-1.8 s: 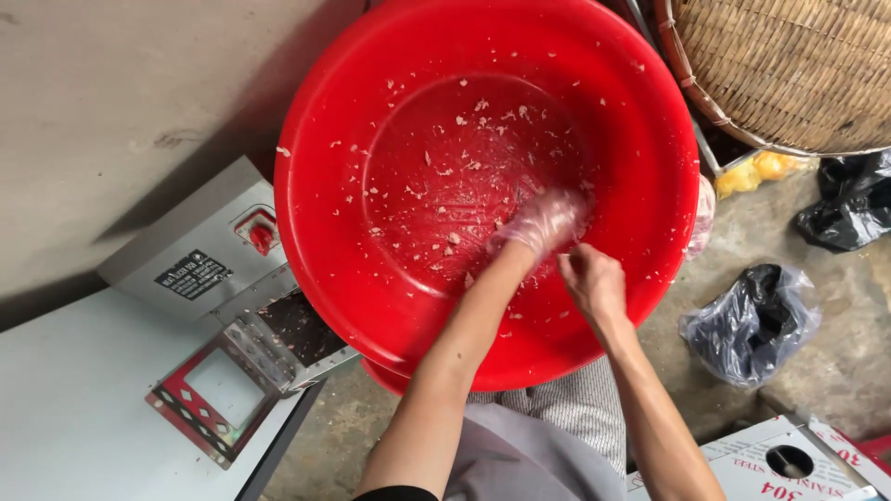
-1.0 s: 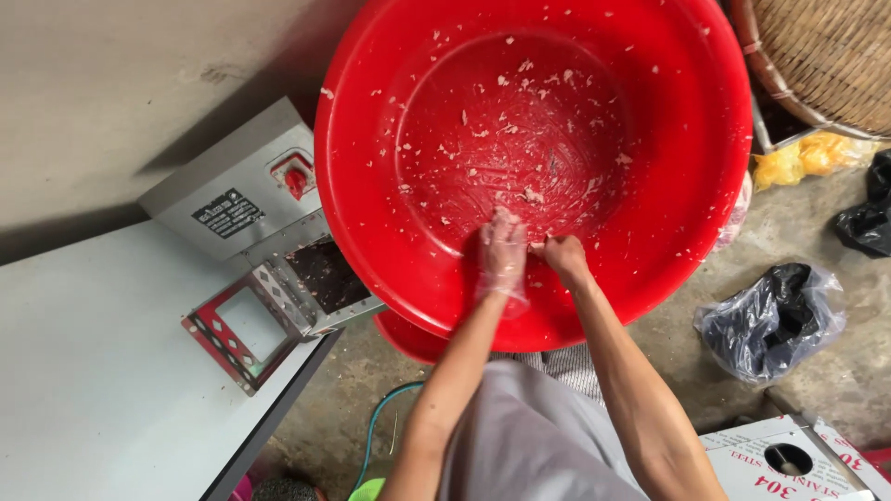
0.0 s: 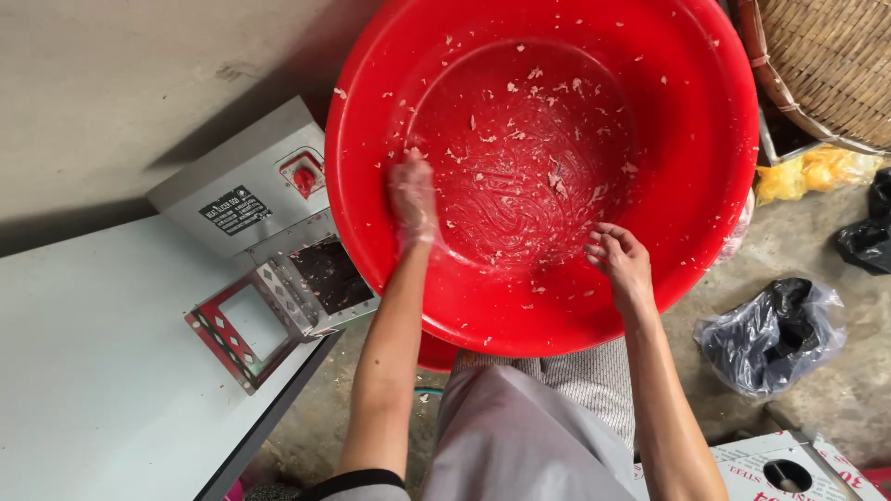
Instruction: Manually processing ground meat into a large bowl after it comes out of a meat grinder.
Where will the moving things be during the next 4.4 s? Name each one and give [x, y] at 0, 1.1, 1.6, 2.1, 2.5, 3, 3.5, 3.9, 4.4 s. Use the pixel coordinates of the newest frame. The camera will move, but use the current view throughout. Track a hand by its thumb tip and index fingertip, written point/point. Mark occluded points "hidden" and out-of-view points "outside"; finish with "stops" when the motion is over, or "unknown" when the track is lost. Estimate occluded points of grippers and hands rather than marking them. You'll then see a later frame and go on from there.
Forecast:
handful of meat scraps: hidden hidden [588, 199] [464, 255] [264, 312] [264, 287] [277, 291] stops
left hand: [433, 153]/[437, 173] [547, 86]/[553, 81] [595, 208]/[598, 200] [481, 250]/[487, 251] [250, 301]/[255, 288] [247, 276]/[262, 269] [269, 284]/[267, 274] [267, 280]/[259, 277] [258, 288]/[251, 274]
right hand: [606, 232]/[598, 225] [616, 240]/[607, 229] [672, 270]/[661, 285] [626, 243]/[629, 242] [440, 276]/[436, 266] [445, 270]/[443, 264] [458, 271]/[457, 264] [463, 269]/[462, 263] [433, 289]/[430, 283]

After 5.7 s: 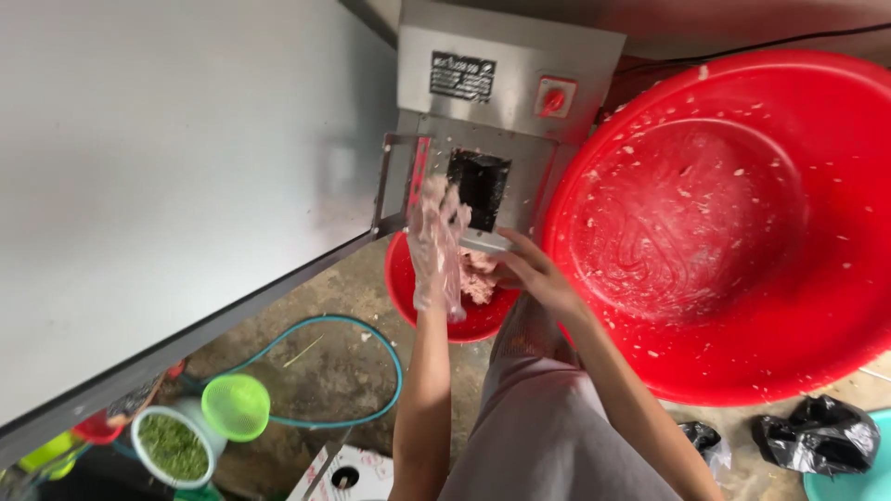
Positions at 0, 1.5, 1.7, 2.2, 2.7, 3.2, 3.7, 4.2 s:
large red plastic basin: [731, 227] [490, 371] [428, 407] [388, 437] [356, 405] [354, 373] stops
pile of ground meat: [477, 276] [477, 276] [477, 276] [477, 276] [477, 276] [477, 276] [477, 248] [482, 269]
left hand: [428, 210]/[428, 182] [432, 485]/[424, 476] outside [356, 499]/outside [392, 468]/[392, 466] [391, 364]/[389, 358] [480, 176]/[475, 157] [461, 261]/[472, 248]
right hand: [511, 255]/[505, 231] [716, 358]/[702, 364] [666, 348]/[647, 340] [523, 300]/[516, 288] [500, 274]/[490, 261] [490, 255]/[488, 251] [510, 167]/[519, 146] [505, 281]/[501, 258]

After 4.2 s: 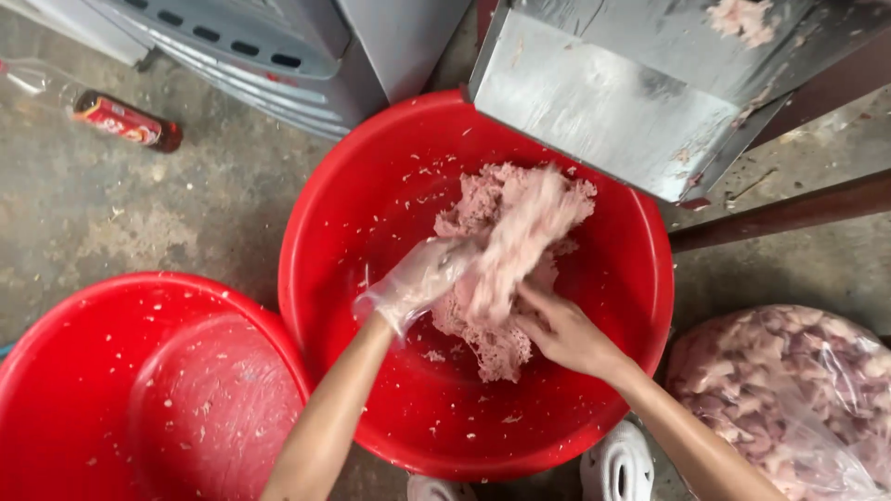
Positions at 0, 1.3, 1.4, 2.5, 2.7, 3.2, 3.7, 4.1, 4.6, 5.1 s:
pile of ground meat: [510, 262] [490, 263] stops
left hand: [447, 237]/[478, 218] [620, 26]/outside [670, 6]/[624, 22] [570, 122]/[598, 45] [563, 87]/[590, 22] outside [477, 264]/[492, 256] [452, 198]/[465, 177] [470, 170]/[487, 128] [497, 205]/[523, 165]
right hand: [522, 305]/[525, 259] [527, 295]/[528, 285] [544, 292]/[544, 278] outside outside outside [538, 296]/[508, 246] [582, 170]/[574, 124] [581, 167]/[574, 149] outside

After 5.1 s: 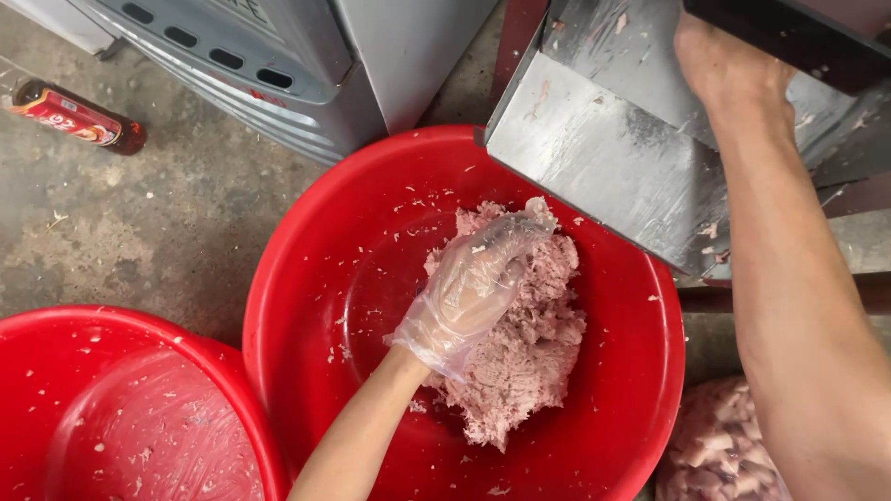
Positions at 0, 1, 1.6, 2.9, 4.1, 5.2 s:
left hand: [511, 262]/[544, 227] [541, 133]/[530, 65] [635, 54]/outside [543, 270]/[600, 273] [496, 336]/[491, 325] [342, 439]/[353, 413]
right hand: outside/[714, 10] [567, 88]/[579, 10] [582, 308]/[570, 282] [603, 370]/[611, 388] [537, 369]/[536, 350] [592, 345]/[575, 321]

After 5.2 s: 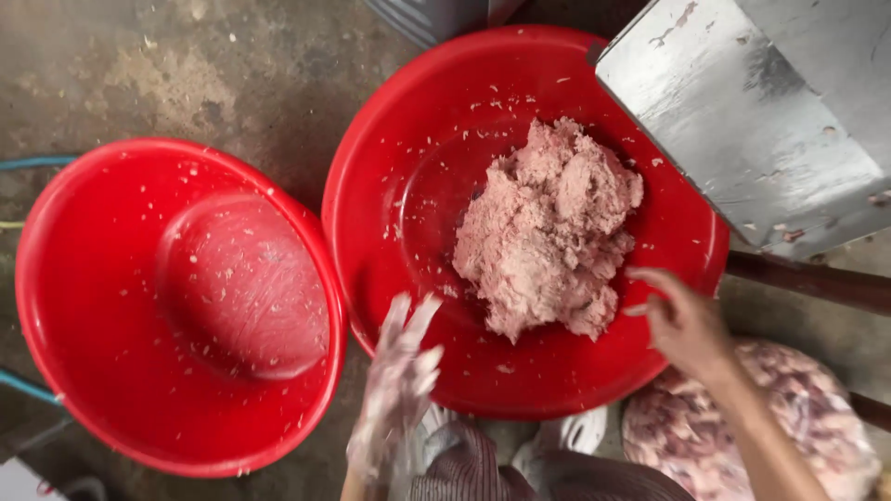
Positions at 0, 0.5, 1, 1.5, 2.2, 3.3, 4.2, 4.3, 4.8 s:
large red plastic basin: [181, 306] [181, 306] [181, 306] [181, 306] [181, 306] [181, 306] [422, 164] [508, 166] [630, 138]
large red plastic basin: [523, 223] [523, 223] [526, 228] [603, 306] outside outside stops
left hand: [392, 322]/[402, 301] [495, 266]/[509, 257] [446, 353]/[436, 328] [467, 397]/[471, 393] outside outside/[851, 119] [506, 280]/[511, 273] [568, 304]/[572, 301] [648, 298]/[658, 284]
right hand: [653, 294]/[642, 267] [641, 273]/[655, 254] [665, 270]/[690, 272] [739, 357]/[750, 367] outside outside [525, 268]/[536, 260] [573, 281]/[586, 273] [707, 294]/[716, 286]

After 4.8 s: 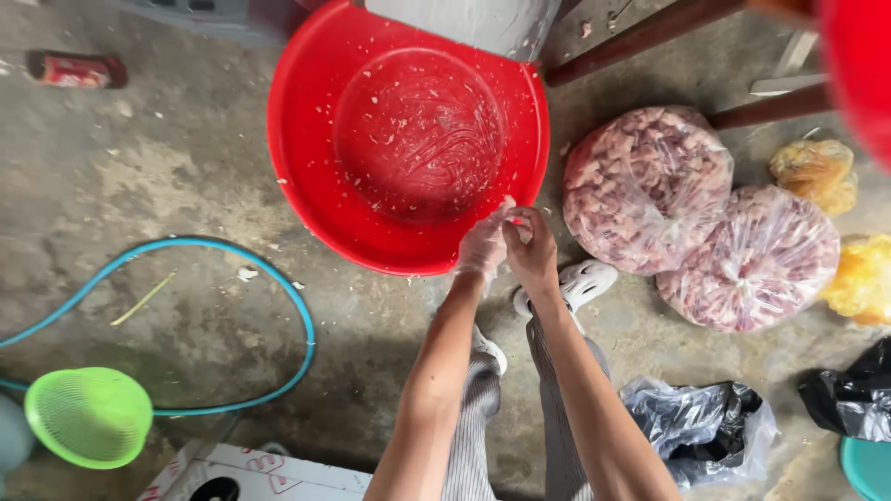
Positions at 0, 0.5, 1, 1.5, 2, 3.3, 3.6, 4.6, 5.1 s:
large red plastic basin: [408, 135] [425, 276] stops
clump of ground meat: hidden hidden hidden hidden [742, 256] hidden [354, 126] hidden hidden
clump of ground meat: hidden hidden hidden hidden hidden hidden hidden [778, 248] outside
left hand: [504, 229]/[508, 212] [500, 400]/[546, 318] outside/[830, 99] [740, 229]/[784, 108] [665, 235]/[770, 243] unknown
right hand: [509, 230]/[515, 218] [727, 473]/[702, 437] outside/[872, 257] [798, 245]/[852, 223] [784, 268]/[799, 245] [742, 264]/[837, 230] [741, 286]/outside [835, 235]/[861, 202] outside

